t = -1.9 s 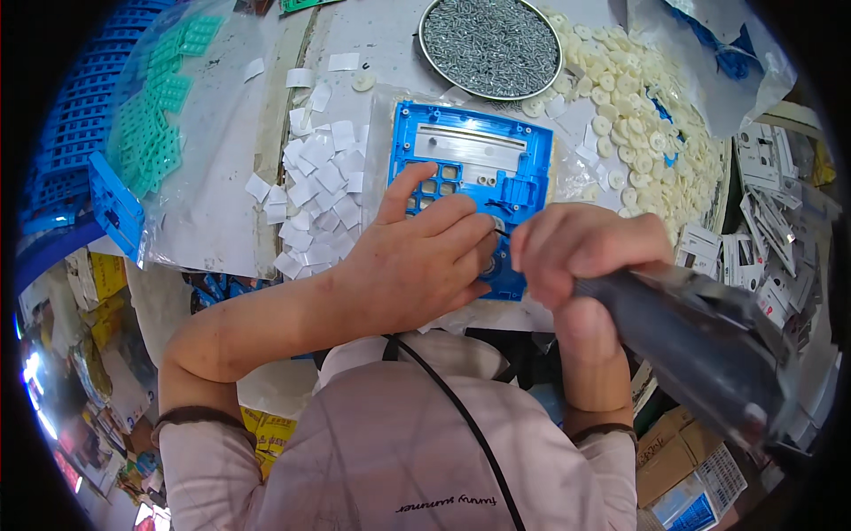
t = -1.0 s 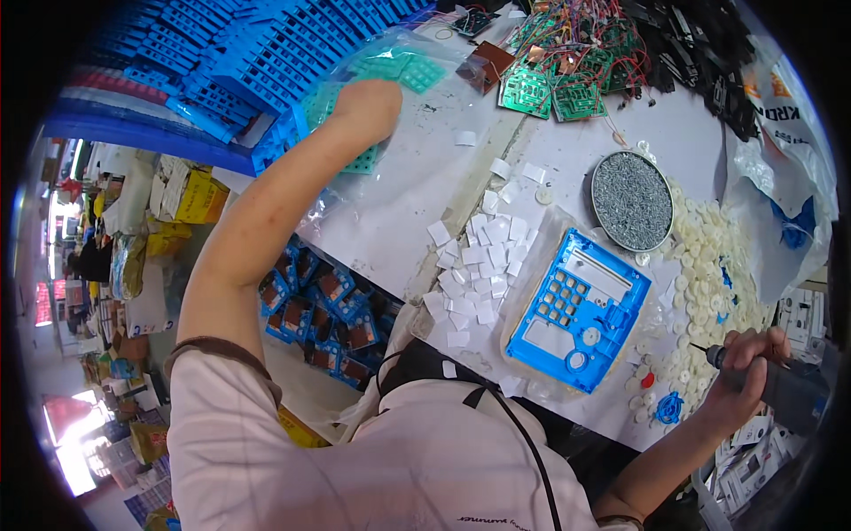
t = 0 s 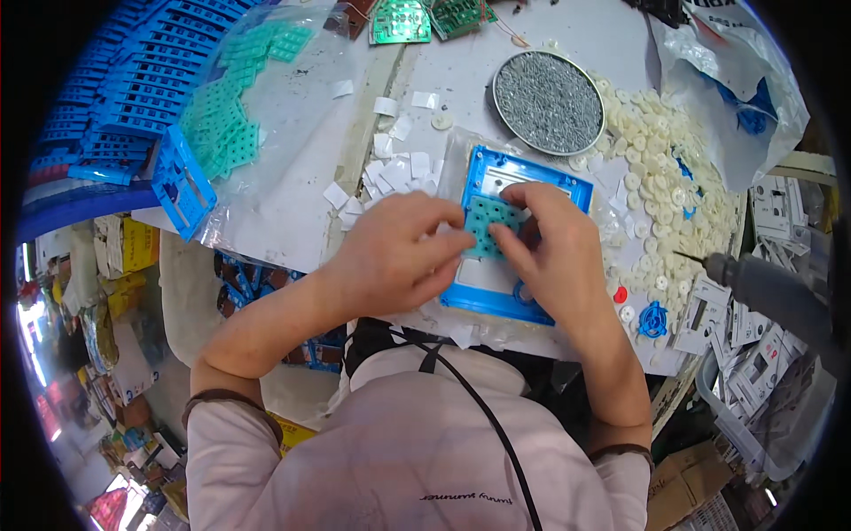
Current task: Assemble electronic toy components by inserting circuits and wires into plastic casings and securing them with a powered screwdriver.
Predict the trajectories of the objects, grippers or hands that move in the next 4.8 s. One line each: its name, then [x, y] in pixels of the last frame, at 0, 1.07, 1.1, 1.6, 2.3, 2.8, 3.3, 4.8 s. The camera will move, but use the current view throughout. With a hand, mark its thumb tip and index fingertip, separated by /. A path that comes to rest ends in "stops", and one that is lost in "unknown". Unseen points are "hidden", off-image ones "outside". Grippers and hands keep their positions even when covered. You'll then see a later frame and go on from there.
brown circuit board with wires: [351, 13] outside outside [439, 42] [395, 176] [418, 206] [420, 213] [512, 335]
left hand: [446, 249]/[466, 227] outside outside [390, 12]/[404, 2] [372, 167]/[403, 144] [385, 185]/[429, 173] [385, 186]/[436, 175] [484, 332]/[500, 318]
right hand: [505, 230]/[513, 191] [461, 316]/[480, 224] [461, 315]/[480, 223] [542, 229]/[566, 175] [531, 257]/[537, 239] [503, 230]/[505, 214] [476, 256]/[483, 236] [540, 370]/[545, 330]

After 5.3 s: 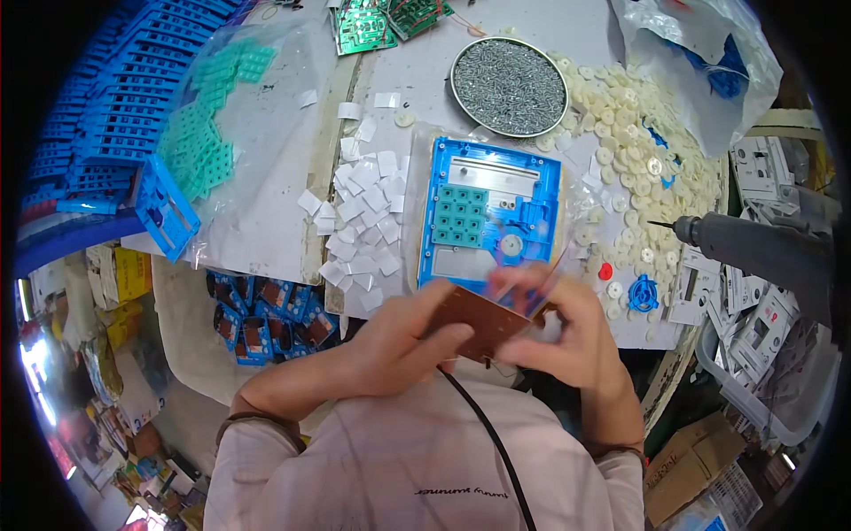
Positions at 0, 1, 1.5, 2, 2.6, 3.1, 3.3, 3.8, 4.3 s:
grey electric screwdriver: [761, 250] [761, 250] [761, 250] [761, 250] [761, 250] [764, 243] [737, 241] [709, 340] [696, 346]
brown circuit board with wires: [476, 324] [476, 226] [471, 220] stops
left hand: [459, 326]/[472, 306] [432, 373]/[450, 293] [445, 313]/[454, 251] [445, 311]/[456, 250] [503, 72]/[499, 68] [507, 53]/[496, 53] [490, 221]/[491, 209] [474, 280]/[465, 276] [484, 285]/[489, 277]
right hand: [508, 323]/[511, 298] [491, 211]/[480, 175] [506, 197]/[518, 147] [463, 301]/[476, 231] [477, 300]/[479, 240] [763, 254]/[757, 173] [693, 231]/[700, 158] [650, 395]/[698, 296] [622, 411]/[673, 322]

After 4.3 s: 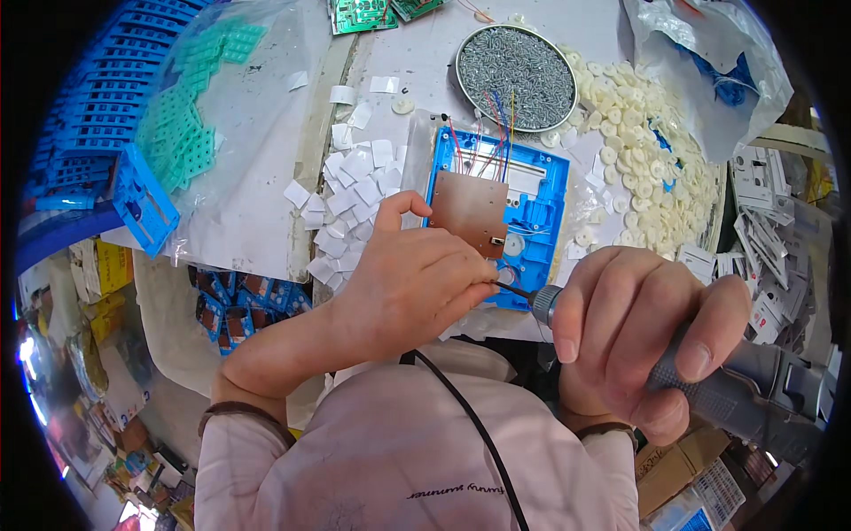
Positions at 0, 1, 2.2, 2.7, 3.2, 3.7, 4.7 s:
grey electric screwdriver: [702, 369] [694, 267] [688, 306] [659, 304] [634, 334] [647, 341] [626, 238]
left hand: [481, 288]/[488, 281] [448, 252]/[450, 246] [479, 251]/[474, 238] [503, 67]/[495, 61] [507, 49]/[491, 50] [451, 265]/[451, 255] [437, 274]/[434, 260]
right hand: [639, 446]/[694, 360] [601, 237]/[618, 175] [623, 334]/[642, 240] [542, 317]/[580, 241] [472, 306]/[507, 276] [564, 398]/[607, 297] [426, 207]/[462, 170]

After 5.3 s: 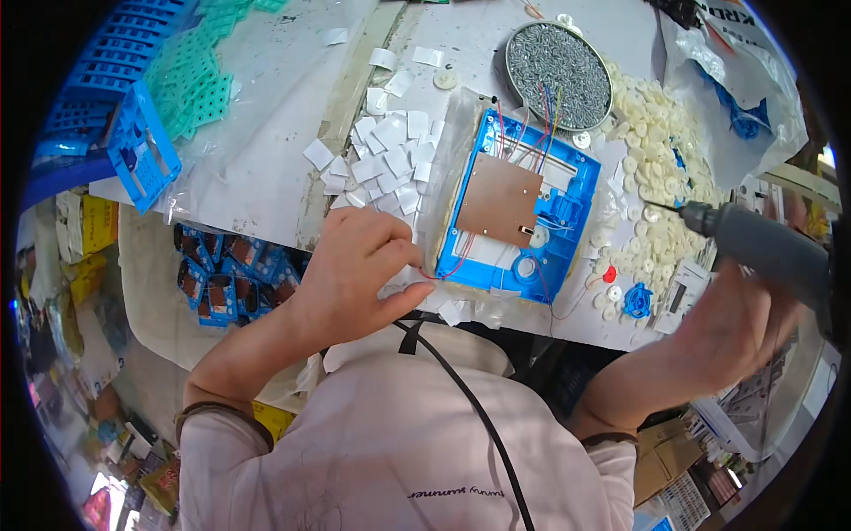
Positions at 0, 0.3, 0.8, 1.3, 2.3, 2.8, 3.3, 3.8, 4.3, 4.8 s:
left hand: [411, 286]/[416, 264] [406, 287]/[414, 265] [481, 270]/[481, 255] [467, 253]/[453, 269] [470, 248]/[467, 242] [463, 248]/[464, 244] [481, 260]/[478, 254] [488, 259]/[492, 248] [485, 265]/[486, 252] [472, 253]/[478, 244]
right hand: [795, 300]/[818, 239] [524, 303]/[542, 283] [506, 279]/[519, 270] [484, 276]/[488, 267] [488, 261]/[496, 256] [490, 261]/[499, 258] [501, 265]/[503, 244] [506, 267]/[508, 263] [509, 268]/[512, 259] [500, 264]/[505, 254]

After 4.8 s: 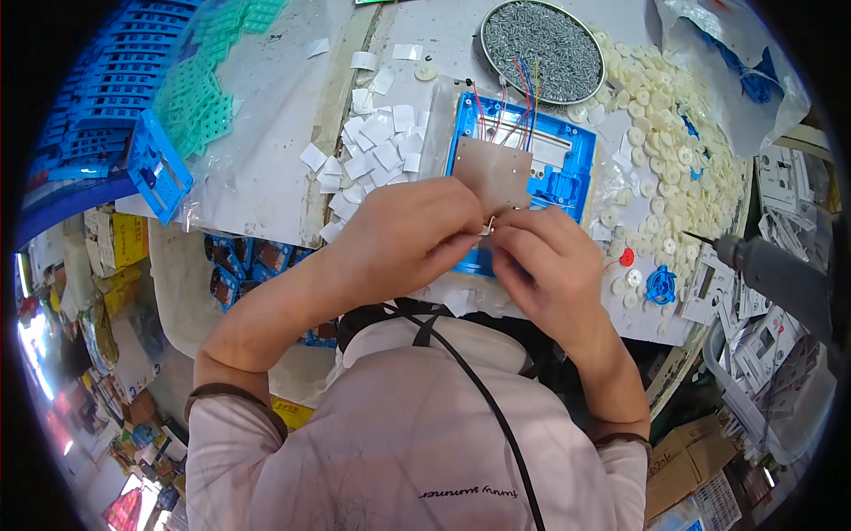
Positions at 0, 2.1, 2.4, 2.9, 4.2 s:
left hand: [467, 239]/[471, 229] [466, 242]/[468, 256] [475, 274]/[497, 278] [436, 288]/[460, 248] [419, 279]/[464, 246]
right hand: [499, 250]/[501, 239] [510, 290]/[513, 245] [514, 287]/[526, 256] [543, 279]/[547, 268] [533, 289]/[540, 281]

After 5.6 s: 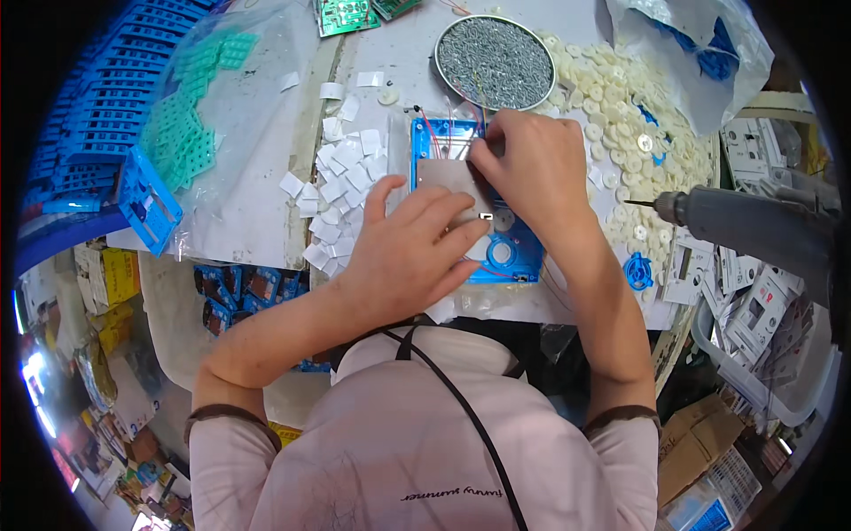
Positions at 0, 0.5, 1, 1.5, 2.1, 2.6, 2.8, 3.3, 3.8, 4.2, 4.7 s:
left hand: [466, 273]/[483, 231] [470, 146]/[457, 123] [459, 139]/[458, 123] [480, 164]/[487, 155] [466, 143]/[467, 130] [473, 140]/[468, 134] [473, 142]/[467, 134] [483, 176]/[482, 166] [466, 183]/[463, 170] [477, 169]/[473, 158] [475, 159]/[479, 149]
right hand: [482, 142]/[499, 144] [480, 191]/[486, 186] [468, 265]/[455, 254] [510, 173]/[511, 157] [495, 163]/[497, 156] [508, 182]/[500, 172] [509, 172]/[505, 165] [501, 226]/[499, 208] [527, 197]/[527, 189] [501, 184]/[505, 176] [506, 192]/[500, 178]

